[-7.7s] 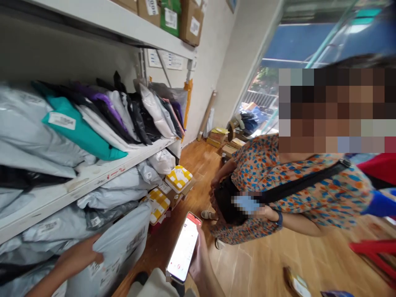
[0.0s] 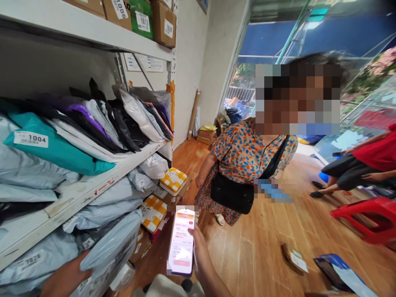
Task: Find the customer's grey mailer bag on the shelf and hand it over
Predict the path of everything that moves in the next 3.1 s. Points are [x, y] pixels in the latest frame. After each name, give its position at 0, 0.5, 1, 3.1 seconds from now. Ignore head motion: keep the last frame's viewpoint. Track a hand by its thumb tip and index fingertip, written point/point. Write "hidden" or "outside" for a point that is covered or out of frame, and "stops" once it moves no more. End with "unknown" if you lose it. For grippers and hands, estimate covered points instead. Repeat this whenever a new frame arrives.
grey mailer bag with barcode: hidden [124, 239] [142, 219] [136, 216]
smartphone: [183, 241] [193, 239] [204, 246] hidden
right hand: [188, 228]/[185, 224] [200, 225]/[196, 222] [212, 228]/[204, 233] unknown

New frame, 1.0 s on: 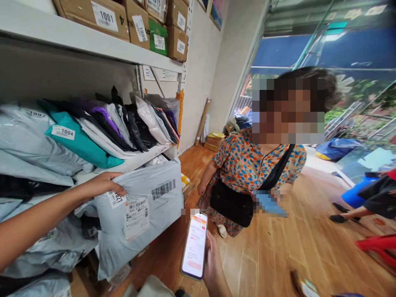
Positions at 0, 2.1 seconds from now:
left hand: [125, 190]/[130, 182] [107, 185]/[113, 177]

